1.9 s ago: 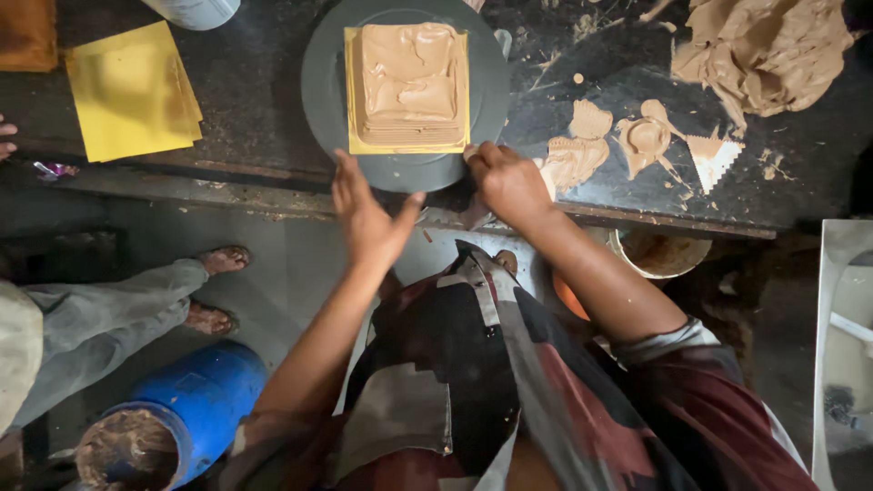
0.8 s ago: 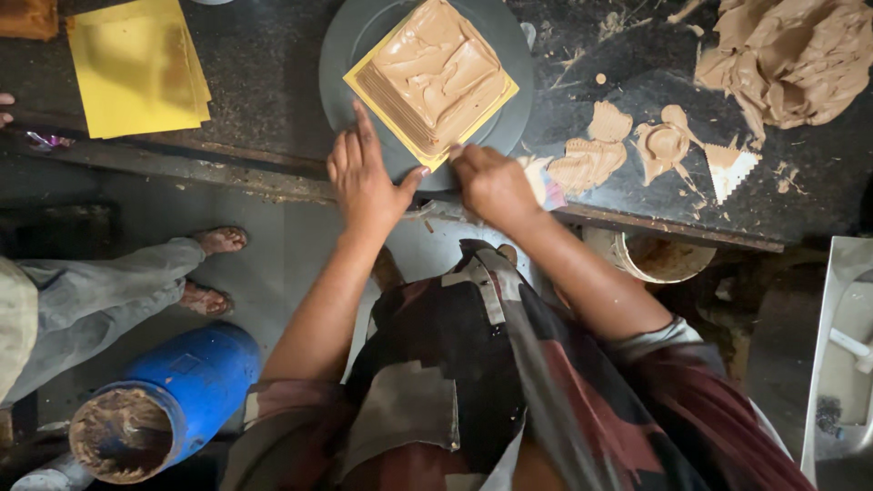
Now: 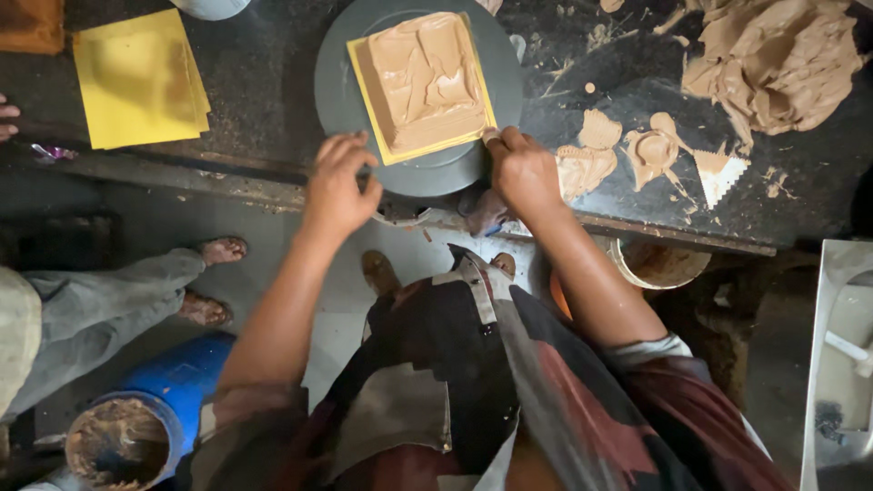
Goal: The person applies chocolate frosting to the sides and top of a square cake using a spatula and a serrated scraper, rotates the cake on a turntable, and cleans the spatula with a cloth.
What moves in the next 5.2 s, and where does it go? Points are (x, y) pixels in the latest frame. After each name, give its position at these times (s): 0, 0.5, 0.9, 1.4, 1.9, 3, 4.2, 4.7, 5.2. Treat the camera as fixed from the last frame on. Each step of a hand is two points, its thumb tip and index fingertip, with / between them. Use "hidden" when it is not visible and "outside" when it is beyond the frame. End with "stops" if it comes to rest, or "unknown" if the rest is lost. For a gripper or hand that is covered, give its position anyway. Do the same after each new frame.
square frosted cake on gold board: (423, 85) (430, 85) (436, 98) (436, 98) (436, 98) (436, 98) (436, 98) (419, 95) (428, 102)
round grey turntable: (419, 93) (426, 89) (431, 105) (431, 105) (431, 105) (431, 105) (431, 105) (417, 101) (426, 109)
white and pink cloth: (498, 207) (514, 197) (576, 245) (592, 283) (478, 259) (275, 123) stops
long metal spatula with black handle: hidden hidden (488, 140) (488, 140) hidden (706, 148) (555, 144) (547, 148) (549, 139)
left hand: (372, 177)/(371, 163) (399, 194)/(393, 184) (459, 246)/(460, 233) (479, 251)/(485, 209) (438, 235)/(454, 234) (560, 245)/(547, 219) (383, 192)/(341, 163) (351, 163)/(316, 144) (383, 180)/(366, 171)
right hand: (500, 154)/(488, 135) (439, 196)/(427, 178) (604, 227)/(608, 209) (589, 239)/(592, 241) (485, 242)/(480, 237) (645, 186)/(653, 180) (565, 199)/(570, 154) (554, 202)/(567, 159) (562, 182)/(566, 148)

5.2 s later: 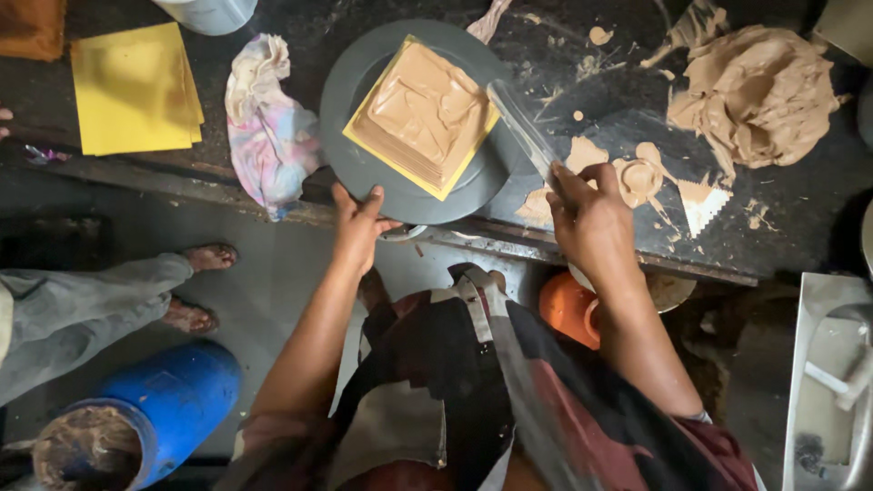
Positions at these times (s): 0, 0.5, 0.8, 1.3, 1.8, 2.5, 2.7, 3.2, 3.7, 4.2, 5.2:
long metal spatula with black handle: (540, 157) (500, 160) (463, 133) (665, 245) (513, 140) (558, 167) (568, 144) (550, 141) (509, 145) (501, 125) (515, 127)
left hand: (378, 188)/(362, 179) (385, 194)/(372, 187) (414, 229)/(398, 208) (511, 282)/(491, 261) (467, 225)/(454, 230) (249, 106)/(209, 86) (330, 163)/(300, 143) (363, 183)/(358, 173) (392, 199)/(382, 191) (484, 247)/(464, 222) (396, 189)/(372, 181)
right hand: (553, 199)/(557, 166) (518, 199)/(516, 171) (475, 166)/(468, 145) (645, 208)/(650, 208) (523, 219)/(530, 170) (550, 229)/(559, 163) (566, 207)/(578, 156) (557, 194)/(566, 182) (525, 191)/(530, 172) (495, 164)/(493, 169) (513, 194)/(534, 151)

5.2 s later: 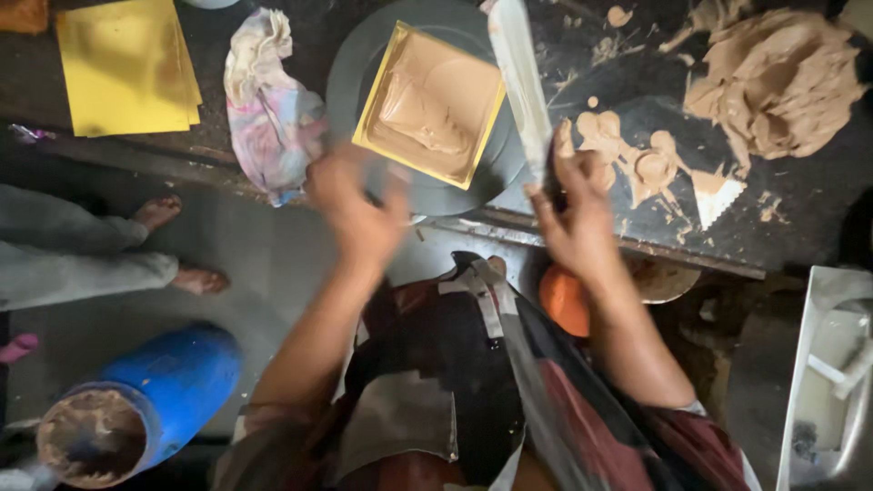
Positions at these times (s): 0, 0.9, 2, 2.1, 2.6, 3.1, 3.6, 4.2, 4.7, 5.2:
square frosted cake on gold board: (432, 102) (443, 103) (440, 98) (440, 98) (444, 99) (442, 94) (449, 95) (443, 103) stops
long metal spatula with black handle: (532, 120) (522, 124) (547, 148) (539, 140) (579, 114) (554, 122) (523, 121) (632, 131) (543, 165) (600, 139)
left hand: (408, 182)/(384, 173) (409, 198)/(405, 198) (483, 230)/(471, 228) (489, 220)/(476, 227) (372, 166)/(340, 155) (382, 172)/(367, 160) (396, 183)/(383, 167) (522, 242)/(507, 233) (478, 236)/(463, 229) (464, 203)/(424, 148)
right hand: (528, 189)/(551, 146) (537, 176)/(548, 164) (621, 178)/(618, 162) (580, 179)/(579, 152) (570, 177)/(583, 155) (565, 176)/(575, 163) (540, 173)/(550, 160) (576, 170)/(574, 171) (618, 183)/(613, 173) (560, 189)/(588, 136)

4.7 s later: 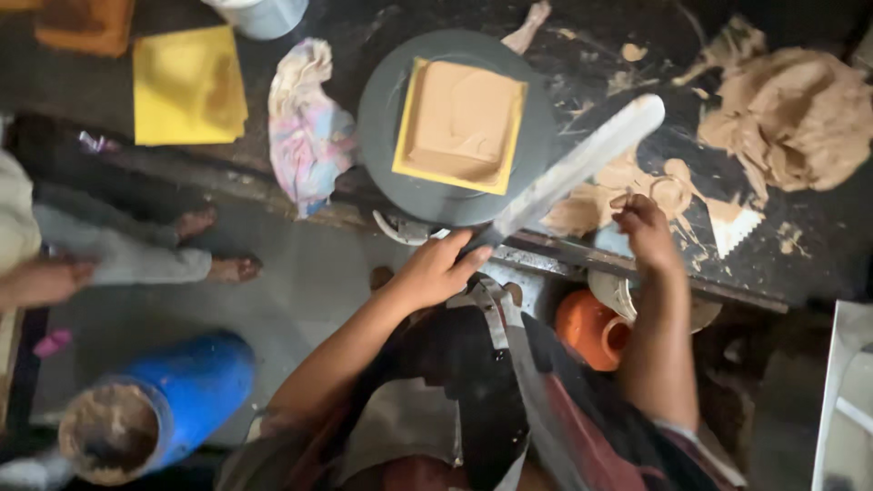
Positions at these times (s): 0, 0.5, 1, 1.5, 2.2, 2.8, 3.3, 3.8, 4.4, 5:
long metal spatula with black handle: (557, 184) (614, 163) (596, 155) (575, 138) (483, 173) (629, 266) (562, 136) (596, 146) (573, 128) (529, 127)
left hand: (490, 249)/(475, 242) (478, 216)/(443, 162) (401, 168)/(366, 151) (401, 170)/(365, 149) (416, 197)/(381, 171) (522, 287)/(508, 266) (512, 238)/(491, 217) (253, 83)/(231, 65) (370, 182)/(408, 189) (381, 178)/(388, 169)
right hand: (632, 208)/(627, 198) (572, 208)/(601, 160) (594, 214)/(612, 183) (581, 188)/(590, 171) (522, 218)/(511, 184) (748, 200)/(758, 185) (528, 197)/(556, 148) (575, 205)/(593, 155) (580, 188)/(587, 171) (550, 180)/(549, 159)

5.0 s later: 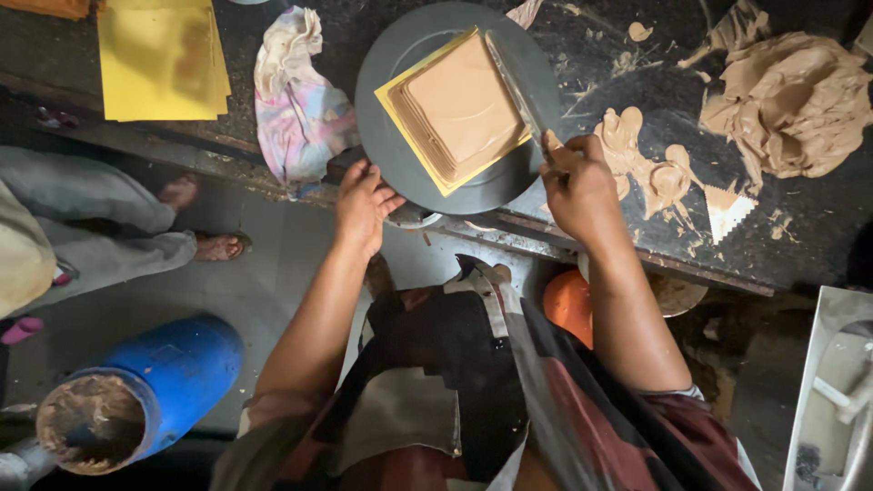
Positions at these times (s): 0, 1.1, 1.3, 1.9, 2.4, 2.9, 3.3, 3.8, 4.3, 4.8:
long metal spatula with black handle: (527, 115) (680, 226) (587, 173) (589, 139) (589, 134) (588, 112) (551, 103) (527, 104) (460, 203) (659, 240)
left hand: (373, 166)/(380, 156) (538, 261)/(526, 234) (502, 246)/(485, 233) (430, 179)/(392, 150) (423, 197)/(416, 195) (398, 167)/(394, 162) (388, 163)/(355, 135) (391, 156)/(355, 123) (407, 179)/(370, 153) (532, 270)/(521, 250)
right hand: (547, 169)/(547, 147) (700, 190)/(706, 182) (699, 218)/(707, 207) (560, 197)/(578, 154) (574, 189)/(588, 155) (591, 160)/(605, 136) (569, 151)/(572, 130) (551, 157)/(554, 148) (506, 228)/(491, 209) (677, 175)/(683, 170)

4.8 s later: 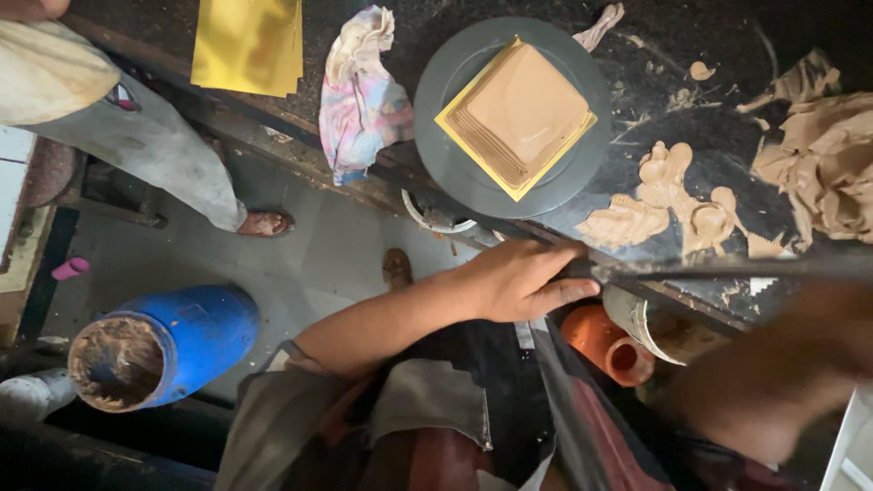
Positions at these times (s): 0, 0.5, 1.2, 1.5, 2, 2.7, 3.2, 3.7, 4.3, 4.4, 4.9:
long metal spatula with black handle: (716, 270) (591, 157) (670, 166) (651, 159) (633, 163) (595, 173) (588, 179) (626, 162) (643, 158) stops
left hand: (581, 281)/(569, 262) (540, 218)/(529, 234) (444, 171)/(431, 156) (479, 209)/(471, 203) (448, 177)/(448, 174) (449, 173)/(439, 159) (451, 172)/(444, 160) (451, 175)/(444, 165) (444, 160)/(435, 149) stops
right hand: (734, 215)/(740, 210) (632, 185)/(610, 168) (624, 215)/(639, 197) (618, 210)/(641, 178) (617, 219)/(645, 167) (594, 230)/(610, 183) (588, 233)/(598, 205) (616, 218)/(635, 197) (639, 210)/(655, 196) stops

